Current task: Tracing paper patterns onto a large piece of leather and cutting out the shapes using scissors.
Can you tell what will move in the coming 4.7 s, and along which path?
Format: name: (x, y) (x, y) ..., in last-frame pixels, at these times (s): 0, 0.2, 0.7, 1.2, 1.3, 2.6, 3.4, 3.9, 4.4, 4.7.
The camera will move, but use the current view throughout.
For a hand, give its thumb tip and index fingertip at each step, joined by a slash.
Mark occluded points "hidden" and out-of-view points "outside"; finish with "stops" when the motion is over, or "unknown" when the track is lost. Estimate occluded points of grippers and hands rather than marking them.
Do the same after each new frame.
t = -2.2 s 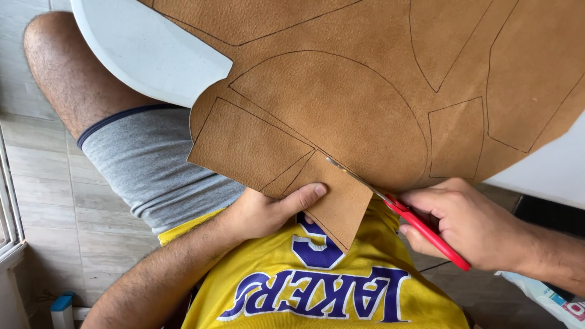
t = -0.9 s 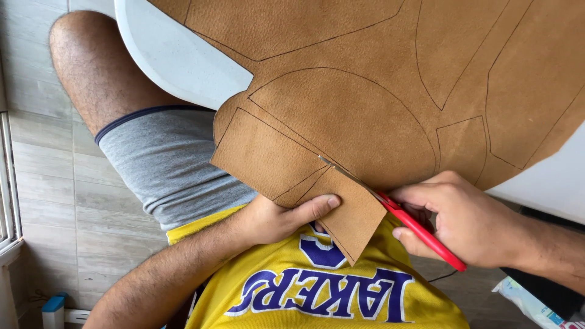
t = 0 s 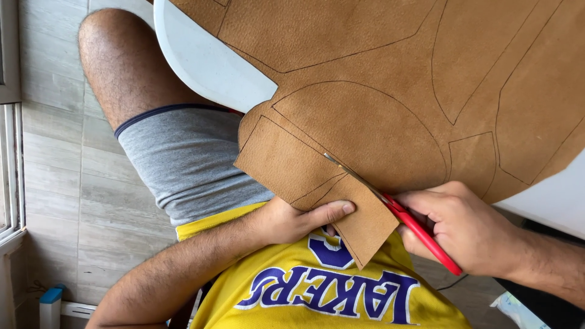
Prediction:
red-handled scissors: (393, 207) (391, 207) (389, 206) (402, 222) (437, 260) (408, 292) (415, 245) (413, 239) stops
large tan leather sheet: (398, 91) (399, 93) (398, 93) (397, 83) (398, 68) (436, 52) (445, 81) (440, 91) stops
left hand: (347, 212)/(350, 212) (347, 214)/(351, 213) (347, 213)/(354, 205) (343, 227)/(350, 198) (330, 258)/(307, 225) (404, 198)/(450, 175) (451, 212)/(453, 204) (446, 216)/(454, 209) stops
right hand: (403, 229)/(401, 229) (402, 231)/(389, 224) (401, 229)/(392, 225) (407, 250)/(406, 239) (444, 285)/(468, 283) (398, 317)/(386, 298) (400, 266)/(392, 252) (395, 256)/(388, 242) (395, 255)/(389, 244) (396, 251)/(392, 245)

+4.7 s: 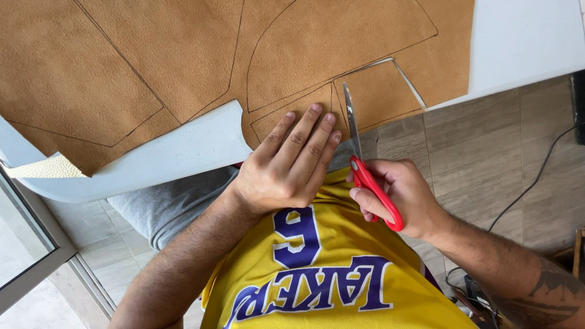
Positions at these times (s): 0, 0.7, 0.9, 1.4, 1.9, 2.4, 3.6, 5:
red-handled scissors: (359, 170) (359, 174) (358, 173) (355, 168) (357, 167) (356, 170) (357, 164) (355, 157)
left hand: (330, 148)/(338, 134) (326, 151)/(337, 135) (327, 151)/(337, 134) (326, 155)/(336, 139) (328, 168)/(341, 148) (327, 173)/(341, 153) (322, 181)/(339, 161) (378, 99)/(404, 92)

